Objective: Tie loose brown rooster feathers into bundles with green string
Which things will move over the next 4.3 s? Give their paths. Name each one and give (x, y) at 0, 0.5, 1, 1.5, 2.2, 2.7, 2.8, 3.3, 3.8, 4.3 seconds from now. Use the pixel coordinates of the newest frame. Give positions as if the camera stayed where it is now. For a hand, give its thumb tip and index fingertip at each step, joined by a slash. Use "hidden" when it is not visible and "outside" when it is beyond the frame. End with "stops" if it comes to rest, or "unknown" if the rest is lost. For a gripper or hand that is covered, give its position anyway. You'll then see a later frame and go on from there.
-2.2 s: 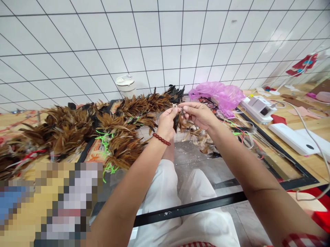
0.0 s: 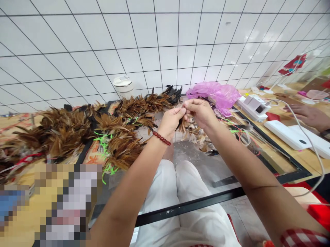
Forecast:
small bundle of brown rooster feathers: (181, 120) (182, 111) (181, 111) (179, 112) (175, 108) (178, 138) (178, 139) (181, 142) (180, 145) (179, 147)
left hand: (189, 108)/(188, 115) (184, 112)/(185, 117) (182, 115)/(183, 120) (180, 115)/(182, 120) (176, 104)/(180, 108) (184, 128)/(181, 134) (184, 129)/(182, 135) (188, 131)/(187, 139) (190, 133)/(188, 138) (187, 133)/(185, 137)
right hand: (184, 100)/(185, 106) (185, 103)/(186, 105) (182, 105)/(187, 106) (176, 110)/(181, 111) (184, 131)/(181, 129) (187, 131)/(176, 122) (187, 130)/(178, 120) (184, 131)/(182, 129) (187, 131)/(188, 132) (187, 133)/(181, 127)

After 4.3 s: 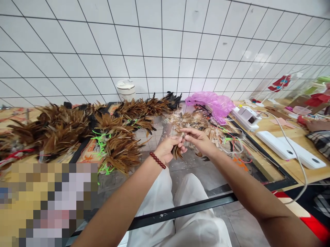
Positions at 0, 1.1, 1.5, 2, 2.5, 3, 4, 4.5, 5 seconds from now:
small bundle of brown rooster feathers: (177, 150) (181, 148) (181, 148) (182, 150) (181, 148) (173, 140) (172, 144) (172, 147) (170, 138)
green string: hidden hidden hidden hidden (234, 111) (173, 126) hidden hidden hidden
left hand: (185, 137)/(183, 141) (183, 134)/(182, 139) (182, 135)/(182, 140) (182, 135)/(182, 140) (182, 135)/(182, 139) (175, 129)/(175, 133) (176, 131)/(175, 136) (180, 134)/(178, 140) (174, 133)/(174, 138)
right hand: (185, 137)/(180, 131) (215, 118)/(214, 118) (227, 124)/(224, 125) (225, 128)/(227, 129) (237, 111)/(238, 111) (174, 124)/(176, 123) (182, 124)/(186, 124) (175, 132)/(176, 133) (177, 133)/(171, 126)

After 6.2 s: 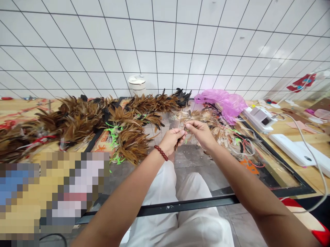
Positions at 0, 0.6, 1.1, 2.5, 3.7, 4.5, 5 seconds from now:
small bundle of brown rooster feathers: (179, 140) (184, 138) (180, 139) (181, 138) (184, 137) (177, 131) (176, 129)
left hand: (187, 132)/(186, 136) (186, 140)/(185, 144) (183, 135)/(183, 139) (187, 131)/(186, 130) (188, 135)/(186, 140) (181, 131)/(183, 130) (180, 127)/(181, 126)
right hand: (186, 126)/(185, 126) (190, 130)/(184, 133) (190, 137)/(186, 140) (187, 129)/(188, 130) (186, 131)/(187, 132) (186, 132)/(186, 134) (185, 129)/(182, 128)

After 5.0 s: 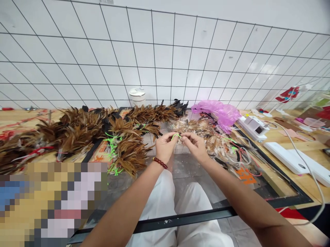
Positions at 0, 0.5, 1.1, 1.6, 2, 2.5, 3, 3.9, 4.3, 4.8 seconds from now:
small bundle of brown rooster feathers: (174, 138) (174, 141) (176, 143) (177, 146) (179, 148) (178, 145) (178, 147) (175, 144) (174, 142) (174, 141)
green string: (177, 135) (178, 140) (177, 140) (177, 144) (182, 146) (177, 144) (176, 145) (175, 141) (177, 141) (174, 140)
left hand: (178, 136)/(179, 135) (180, 139)/(181, 139) (181, 141)/(179, 141) (179, 147)/(180, 148) (179, 146)/(180, 148) (179, 145)/(179, 146) (181, 147)/(180, 147) (179, 141)/(177, 141) stops
right hand: (182, 138)/(180, 138) (180, 140)/(178, 140) (180, 142)/(180, 143) (185, 144)/(184, 146) (188, 141)/(187, 143) (184, 144)/(180, 145) (182, 144)/(182, 145) (177, 146)/(180, 145) (180, 143)/(182, 144) (181, 144)/(179, 137)

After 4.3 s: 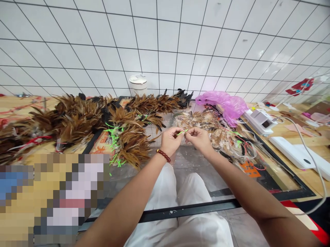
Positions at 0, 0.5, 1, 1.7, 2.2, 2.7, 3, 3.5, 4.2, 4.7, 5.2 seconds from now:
small bundle of brown rooster feathers: (179, 134) (179, 133) (180, 135) (180, 136) (179, 134) (179, 133) (177, 134) (180, 135) (177, 134) (181, 134) (187, 134)
left hand: (185, 133)/(184, 132) (185, 132)/(182, 132) (185, 134)/(182, 134) (186, 134)/(181, 133) (181, 134)/(184, 132) (180, 131)/(183, 130) (183, 133)/(184, 132) (184, 133)/(180, 133) (180, 133)/(183, 133) (180, 132)/(185, 132) (178, 131)/(180, 129)
right hand: (185, 135)/(186, 135) (185, 136)/(184, 129) (185, 135)/(183, 135) (187, 137)/(185, 136) (186, 138)/(184, 130) (184, 137)/(184, 130) (183, 136)/(183, 135) (185, 137)/(184, 136) (184, 137)/(184, 136) (186, 131)/(185, 131) (190, 133)/(190, 134)

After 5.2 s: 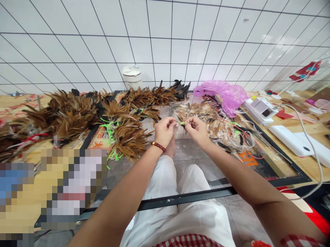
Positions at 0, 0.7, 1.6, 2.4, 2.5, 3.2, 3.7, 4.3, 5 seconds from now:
small bundle of brown rooster feathers: (184, 126) (183, 129) (171, 119) (173, 121) (173, 122) (170, 121) (181, 119) (178, 126) (166, 109)
green string: (180, 123) (178, 125) (180, 125) (183, 129) (183, 130) (179, 129) (179, 124) (173, 122) (162, 106)
right hand: (186, 125)/(186, 126) (185, 123)/(186, 126) (186, 125)/(186, 126) (186, 121)/(187, 123) (186, 121)/(187, 123) (185, 123)/(186, 123) (188, 121)/(189, 121) (179, 126)/(181, 128) (168, 111)/(165, 112)

